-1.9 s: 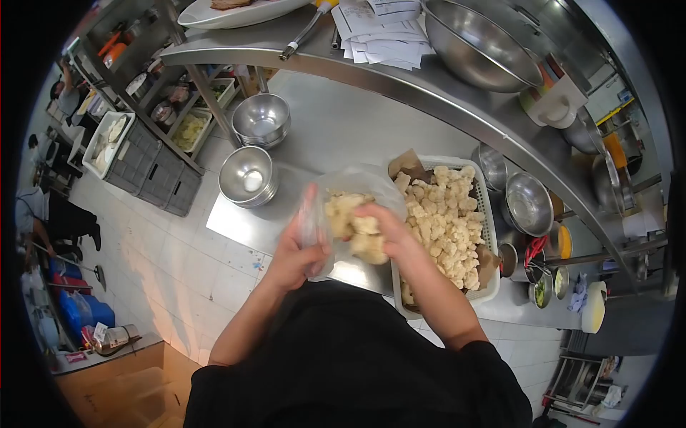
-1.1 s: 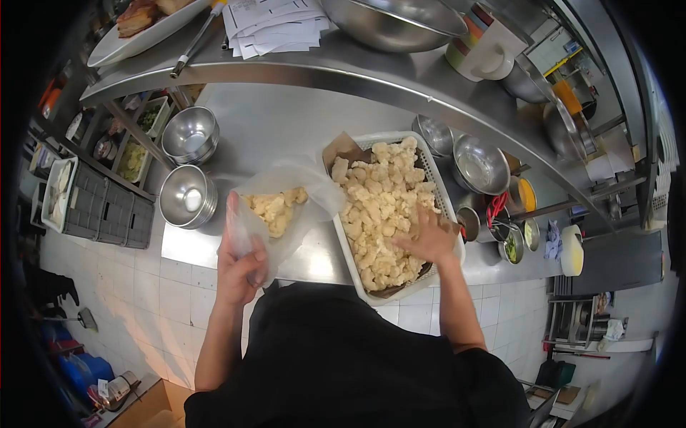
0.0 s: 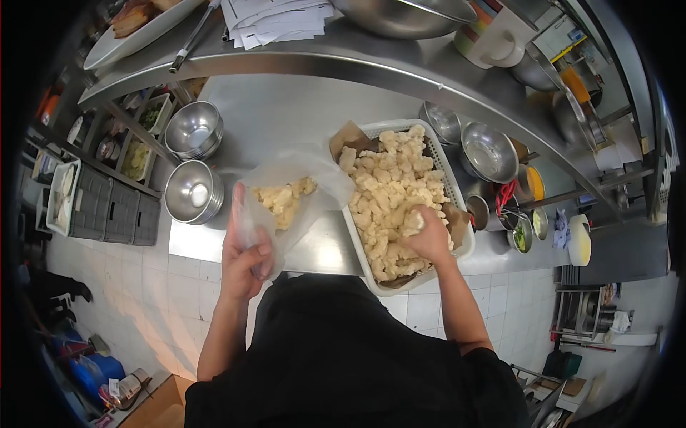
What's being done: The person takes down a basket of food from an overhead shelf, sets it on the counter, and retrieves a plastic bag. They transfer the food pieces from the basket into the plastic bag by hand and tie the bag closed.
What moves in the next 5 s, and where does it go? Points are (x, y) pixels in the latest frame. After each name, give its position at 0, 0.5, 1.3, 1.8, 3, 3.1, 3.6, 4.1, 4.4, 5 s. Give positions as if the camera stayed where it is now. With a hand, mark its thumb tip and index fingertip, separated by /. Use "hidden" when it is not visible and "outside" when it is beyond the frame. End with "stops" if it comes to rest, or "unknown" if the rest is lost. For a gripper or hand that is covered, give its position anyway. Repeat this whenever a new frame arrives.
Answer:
clear plastic bag: (287, 205) (279, 205) (276, 206) (294, 207) (279, 210) (275, 207) (246, 196) (256, 199) (274, 206) (271, 212)
handful of pale battered food pieces: (416, 224) (406, 193) hidden hidden hidden hidden hidden hidden hidden hidden
handful of pale battered food pieces: hidden hidden hidden hidden (439, 178) (448, 176) (267, 195) hidden hidden hidden
left hand: (266, 245)/(239, 186) (264, 245)/(237, 187) (241, 233)/(214, 178) (269, 231)/(239, 172) (254, 237)/(230, 183) (251, 236)/(228, 180) (223, 237)/(210, 172) (226, 230)/(214, 171) (246, 227)/(222, 173) (249, 249)/(219, 198)
right hand: (403, 235)/(413, 208) (401, 199)/(402, 167) (368, 169)/(366, 145) (401, 190)/(427, 150) (424, 186)/(434, 170) (432, 182)/(438, 168) (268, 206)/(268, 170) (406, 145)/(418, 133) (395, 142)/(420, 120) (384, 147)/(405, 126)

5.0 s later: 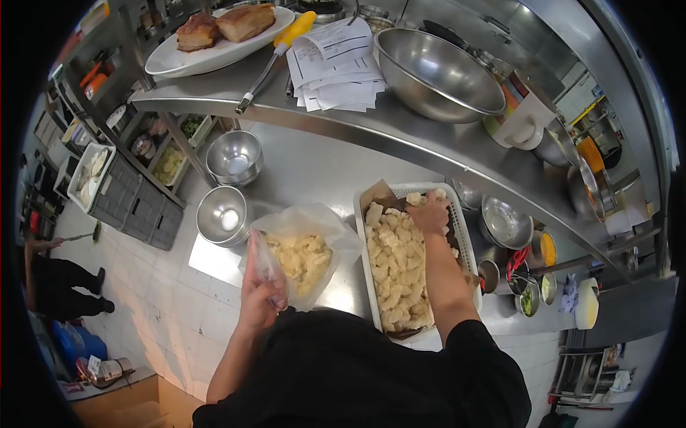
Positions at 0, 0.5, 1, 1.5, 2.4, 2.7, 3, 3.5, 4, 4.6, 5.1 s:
clear plastic bag: (302, 255) (299, 256) (298, 254) (288, 248) (303, 252) (303, 253) (300, 252) (291, 255) (290, 254) (304, 253) (301, 255)
handful of pale battered food pieces: (426, 199) (428, 199) (456, 210) (284, 245) hidden hidden hidden hidden hidden hidden hidden
handful of pale battered food pieces: hidden hidden hidden hidden hidden (377, 218) (387, 223) (342, 244) hidden hidden hidden
left hand: (278, 283)/(255, 232) (277, 287)/(258, 232) (276, 281)/(258, 226) (259, 274)/(241, 220) (272, 274)/(251, 224) (272, 275)/(249, 224) (268, 276)/(246, 224) (274, 274)/(255, 220) (255, 273)/(240, 223) (264, 278)/(244, 229) (260, 283)/(241, 234)
right hand: (408, 208)/(430, 190) (411, 205)/(433, 191) (456, 206)/(463, 198) (288, 269)/(282, 247) (375, 248)/(390, 209) (369, 236)/(378, 207) (382, 226)/(391, 210) (349, 227)/(341, 213) (364, 240)/(354, 221) (373, 237)/(372, 204) (368, 236)/(368, 210)

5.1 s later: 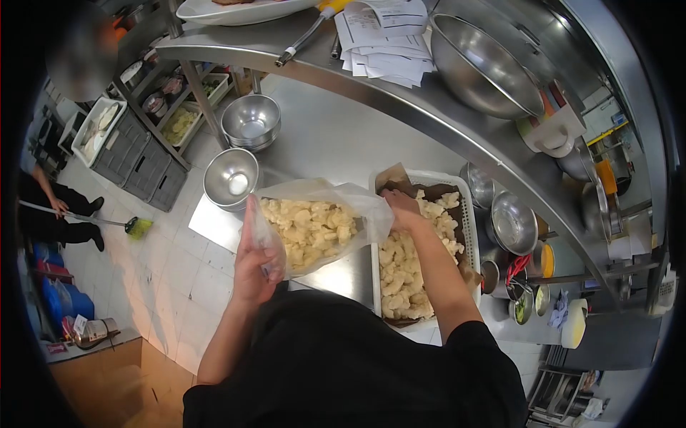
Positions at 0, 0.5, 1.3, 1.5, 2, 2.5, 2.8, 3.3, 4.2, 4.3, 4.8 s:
handful of pale battered food pieces: hidden hidden (415, 208) (443, 206) hidden hidden hidden hidden hidden hidden hidden
right hand: (379, 218)/(382, 192) (380, 216)/(380, 199) (404, 211)/(408, 201) (430, 202)/(437, 195) (395, 199)/(397, 176) (385, 241)/(384, 205) (388, 230)/(384, 207) (385, 241)/(380, 216) (376, 243)/(373, 217) (376, 236)/(379, 213) (443, 193)/(449, 185)

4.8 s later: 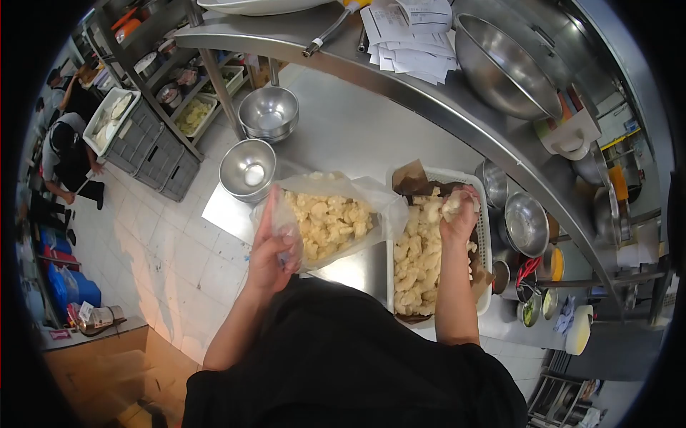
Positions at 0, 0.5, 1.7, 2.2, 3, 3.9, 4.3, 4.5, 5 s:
clear plastic bag: (332, 220) (329, 218) (326, 219) (324, 218) (329, 214) (328, 211) (320, 211) (318, 214) (324, 222)
handful of pale battered food pieces: hidden hidden hidden hidden hidden (457, 250) (327, 219) hidden hidden
left hand: (290, 238)/(277, 185) (289, 236)/(275, 185) (287, 244)/(272, 195) (287, 244)/(271, 193) (293, 230)/(279, 184) (298, 230)/(289, 182) (256, 228)/(255, 161) (243, 218)/(250, 164) (269, 250)/(246, 197)
right hand: (460, 191)/(465, 183) (433, 178)/(439, 168) (419, 208)/(434, 190) (422, 213)/(424, 195) (430, 234)/(429, 219) (468, 232)/(469, 226) (323, 216)/(321, 198) (412, 183)/(411, 173) (425, 205)/(440, 190)

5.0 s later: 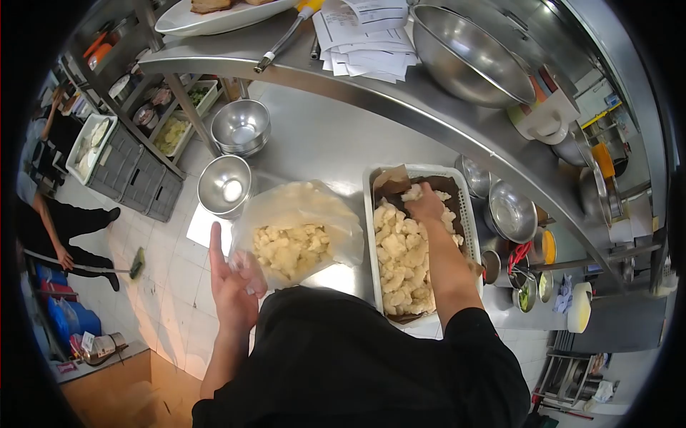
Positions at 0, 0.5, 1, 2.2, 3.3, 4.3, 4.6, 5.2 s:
clear plastic bag: (298, 235) (298, 235) (287, 233) (299, 233) (295, 234) (284, 238) (294, 236) (300, 236)
handful of pale battered food pieces: (416, 195) (449, 201) (332, 224) hidden hidden hidden hidden hidden
handful of pale battered food pieces: hidden hidden hidden hidden (417, 205) (302, 221) hidden hidden
left hand: (246, 270)/(220, 219) (279, 281)/(260, 243) (271, 271)/(236, 209) (269, 274)/(237, 216) (268, 276)/(238, 219) (255, 280)/(235, 220) (260, 274)/(240, 213) (268, 272)/(241, 215)
right hand: (406, 203)/(420, 185) (451, 192)/(460, 187) (319, 236)/(330, 193) (390, 221)/(398, 194) (403, 217)/(409, 199) (298, 239)/(299, 210) (384, 199)/(385, 183) (372, 231)/(381, 222)

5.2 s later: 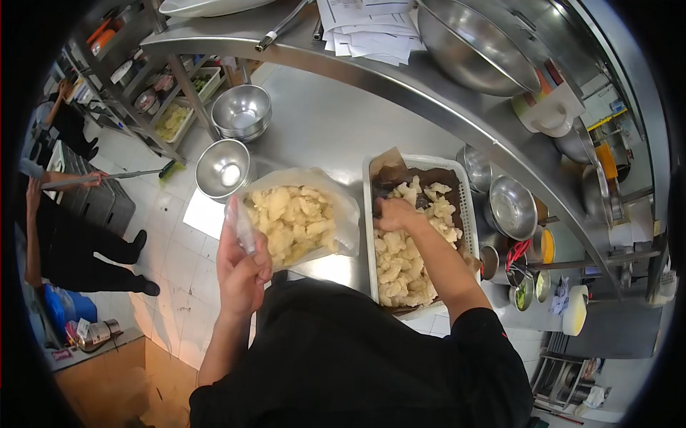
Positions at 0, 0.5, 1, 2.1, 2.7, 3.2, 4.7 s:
clear plastic bag: (296, 219) (296, 221) (297, 221) (294, 215) (277, 216) (275, 213) (279, 204)
handful of pale battered food pieces: hidden hidden hidden (448, 204) (286, 218) (276, 204) (298, 195)
left hand: (261, 254)/(237, 196) (266, 264)/(237, 209) (270, 266)/(240, 209) (272, 252)/(252, 192) (246, 257)/(225, 201) (247, 249)/(226, 191) (250, 233)/(234, 181)
right hand: (371, 220)/(380, 212) (381, 233)/(387, 214) (378, 243)/(380, 223) (451, 204)/(452, 187) (290, 227)/(278, 211) (286, 207)/(288, 189) (297, 188)/(296, 189)

